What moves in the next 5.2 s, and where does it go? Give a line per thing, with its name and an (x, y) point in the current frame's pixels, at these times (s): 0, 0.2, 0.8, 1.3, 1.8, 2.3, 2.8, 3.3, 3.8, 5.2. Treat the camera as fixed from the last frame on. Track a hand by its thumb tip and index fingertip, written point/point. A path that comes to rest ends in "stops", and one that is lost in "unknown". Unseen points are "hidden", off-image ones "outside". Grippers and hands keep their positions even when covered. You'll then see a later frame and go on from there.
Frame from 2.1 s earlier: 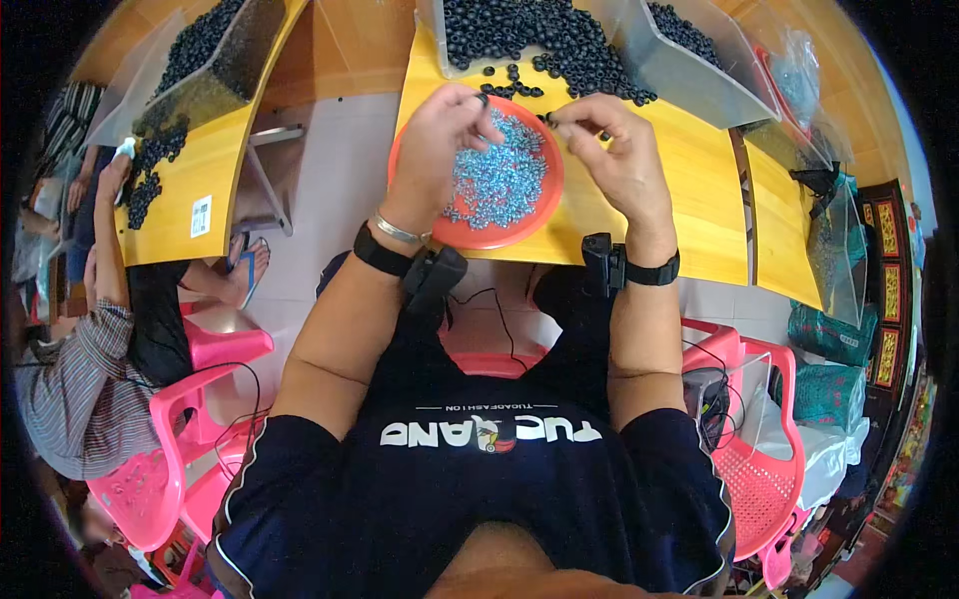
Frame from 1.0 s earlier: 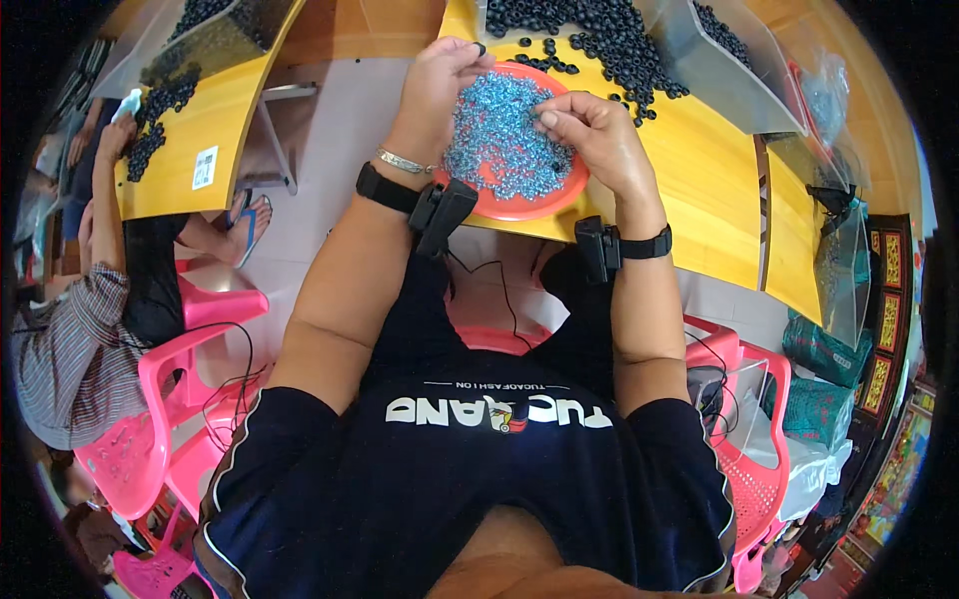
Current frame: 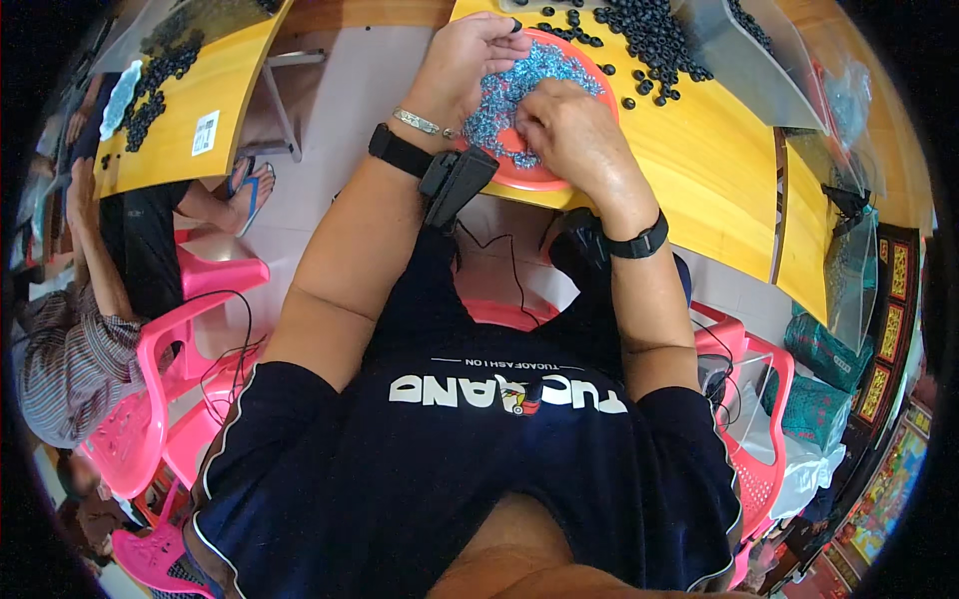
round black plastic cap: (515, 25) (521, 26) (528, 30) (531, 87) (528, 110) (507, 73) (485, 39) (502, 41) (526, 90) (513, 103)
small black plastic ring: hidden hidden hidden hidden hidden hidden hidden (558, 139) (552, 106) (536, 114)
tiny blue bead: hidden hidden hidden (552, 97) (534, 104) hidden hidden hidden (528, 92) (513, 105)
left hand: (506, 22)/(517, 29) (507, 21)/(520, 30) (514, 25)/(528, 34) (519, 80)/(536, 95) (521, 105)/(533, 118) (503, 80)/(523, 91) (470, 36)/(489, 50) (487, 36)/(505, 51) (512, 86)/(532, 98) (496, 98)/(523, 109)
right hand: (528, 122)/(532, 114) (557, 110)/(559, 100) (547, 106)/(547, 96) (565, 99)/(550, 90) (547, 107)/(537, 96) (534, 106)/(524, 73) (561, 152)/(558, 134) (564, 148)/(557, 130) (552, 116)/(549, 92) (546, 119)/(538, 103)

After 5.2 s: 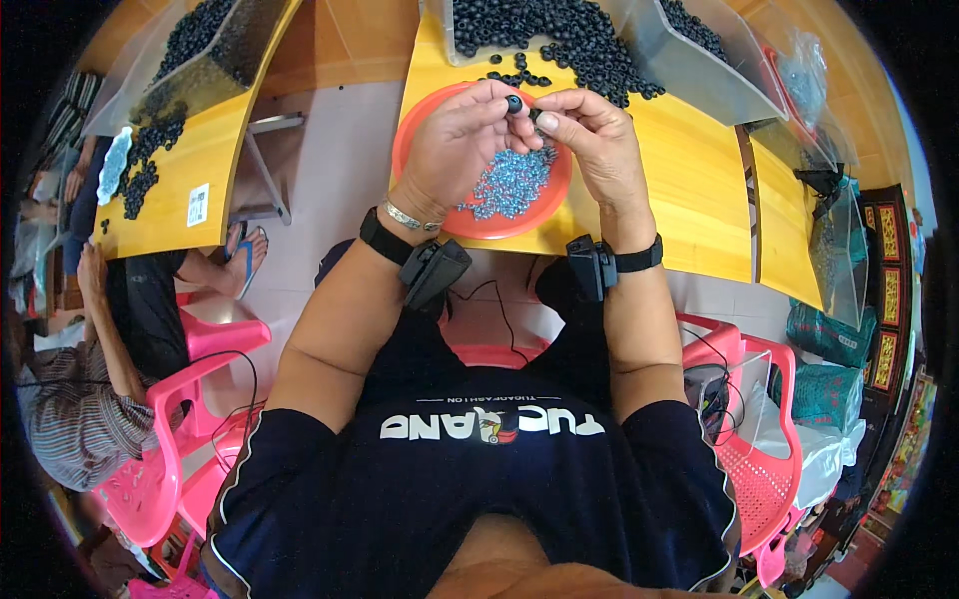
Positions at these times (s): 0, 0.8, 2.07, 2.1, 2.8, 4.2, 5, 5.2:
left hand: (496, 98)/(522, 109) (505, 100)/(528, 109) (518, 113)/(527, 123) (517, 112)/(527, 123) (519, 112)/(531, 117) (518, 111)/(532, 118) stops

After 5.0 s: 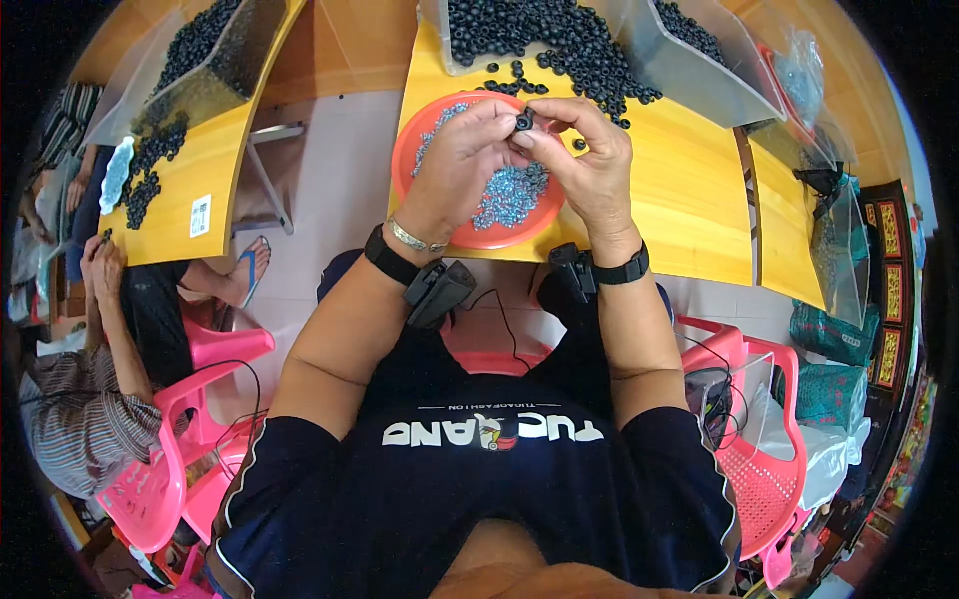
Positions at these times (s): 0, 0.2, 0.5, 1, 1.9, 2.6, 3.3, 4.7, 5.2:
round black plastic cap: (523, 123) (522, 124) (531, 132) (527, 128) (519, 123) (505, 122) (669, 139) (614, 240) (604, 248)
small black plastic ring: (527, 117) (527, 117) (534, 125) (532, 123) (522, 119) hidden hidden (616, 241) (606, 248)
left hand: (507, 116)/(526, 120) (509, 122)/(529, 129) (521, 131)/(537, 135) (517, 130)/(533, 128) (506, 121)/(524, 125) (491, 117)/(511, 122) (663, 142)/(650, 137) (594, 235)/(615, 235) (578, 248)/(595, 252)
right hand: (526, 136)/(535, 108) (525, 138)/(530, 110) (547, 122)/(534, 114) (542, 119)/(531, 111) (517, 135)/(526, 108) (512, 138)/(517, 108) (303, 504)/(292, 471) (602, 262)/(625, 224) (583, 264)/(601, 220)

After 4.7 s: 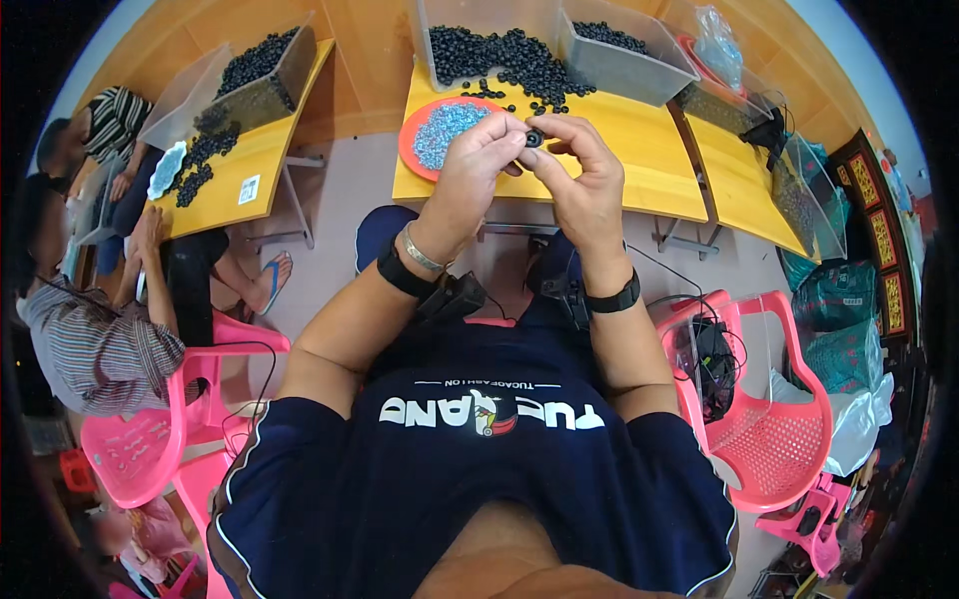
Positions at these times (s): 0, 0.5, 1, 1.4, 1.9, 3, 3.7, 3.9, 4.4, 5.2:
round black plastic cap: (533, 138) (527, 143) (515, 151) (512, 148) (495, 147) hidden hidden hidden hidden hidden
small black plastic ring: (535, 138) (529, 143) (516, 151) hidden hidden hidden hidden hidden hidden hidden
left hand: (519, 136)/(536, 139) (509, 143)/(522, 147) (497, 146)/(508, 155) (501, 146)/(509, 156) (483, 142)/(507, 146) (412, 81)/(427, 87) (415, 91)/(425, 96) (413, 91)/(425, 96) (419, 93)/(431, 98) (416, 97)/(428, 103)
right hand: (530, 154)/(534, 122) (518, 159)/(521, 127) (516, 163)/(515, 133) (514, 157)/(510, 126) (496, 168)/(502, 123) (630, 14)/(638, 6) (522, 95)/(523, 91) (519, 96)/(523, 92) (486, 169)/(486, 152) (494, 156)/(487, 148)

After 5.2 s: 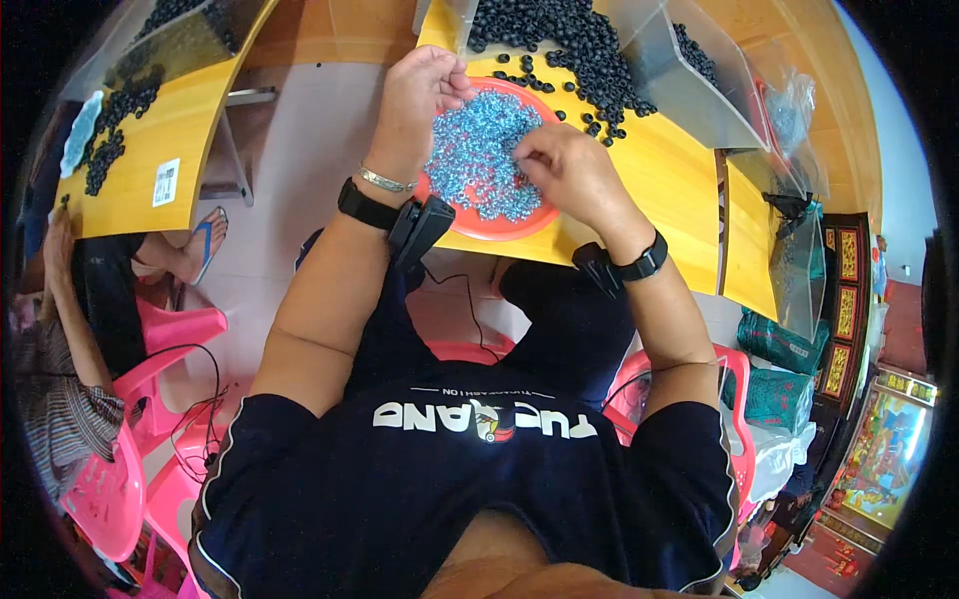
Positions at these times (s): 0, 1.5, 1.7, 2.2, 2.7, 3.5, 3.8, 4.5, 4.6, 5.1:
round black plastic cap: hidden (524, 119) (518, 123) (499, 96) (487, 81) (483, 93) (487, 93) (485, 84) stops
left hand: (446, 57)/(461, 69) (514, 117)/(519, 128) (510, 118)/(510, 133) (489, 92)/(502, 108) (473, 78)/(492, 94) (472, 85)/(485, 104) (476, 87)/(489, 105) (476, 80)/(485, 97) stops
right hand: (531, 167)/(525, 153) (522, 131)/(520, 109) (524, 133)/(521, 116) (541, 134)/(539, 122) (503, 168)/(507, 166) (481, 193)/(488, 187) (481, 189)/(485, 183) (512, 158)/(510, 151) (506, 163)/(500, 155) (490, 176)/(489, 170)

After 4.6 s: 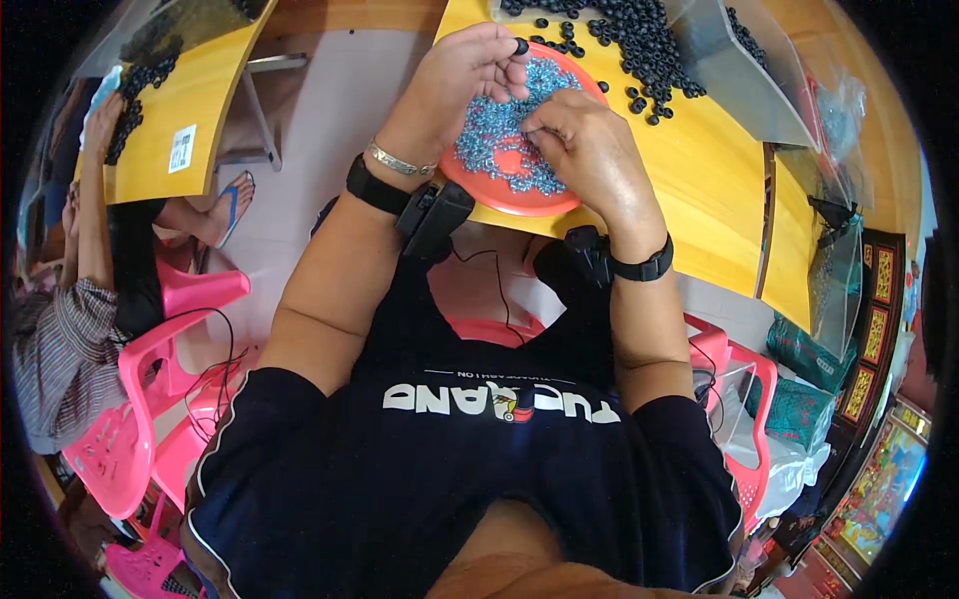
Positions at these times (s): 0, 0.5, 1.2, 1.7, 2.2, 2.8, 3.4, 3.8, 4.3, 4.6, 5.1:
round black plastic cap: (520, 46) (522, 48) (548, 68) (564, 85) (571, 81) (538, 52) (537, 53) (545, 61) (554, 71) (566, 80) (571, 88)
small black plastic ring: (570, 106) (570, 106) (570, 106) (570, 106) (570, 106) (570, 106) (577, 107) (573, 113) (595, 96) stops
tiny blue bead: hidden hidden (575, 79) (572, 78) (571, 79) (540, 54) hidden hidden hidden hidden hidden
left hand: (507, 41)/(522, 60) (509, 43)/(526, 61) (535, 63)/(551, 80) (555, 80)/(569, 97) (553, 69)/(570, 90) (524, 49)/(549, 68) (518, 46)/(544, 65) unknown
right hand: (543, 132)/(537, 122) (526, 144)/(525, 138) (588, 87)/(575, 66) (577, 92)/(577, 69) (574, 98)/(576, 69) (649, 82)/(646, 64) (579, 119)/(576, 97) (570, 123)/(574, 104) (580, 113)/(585, 88) stops

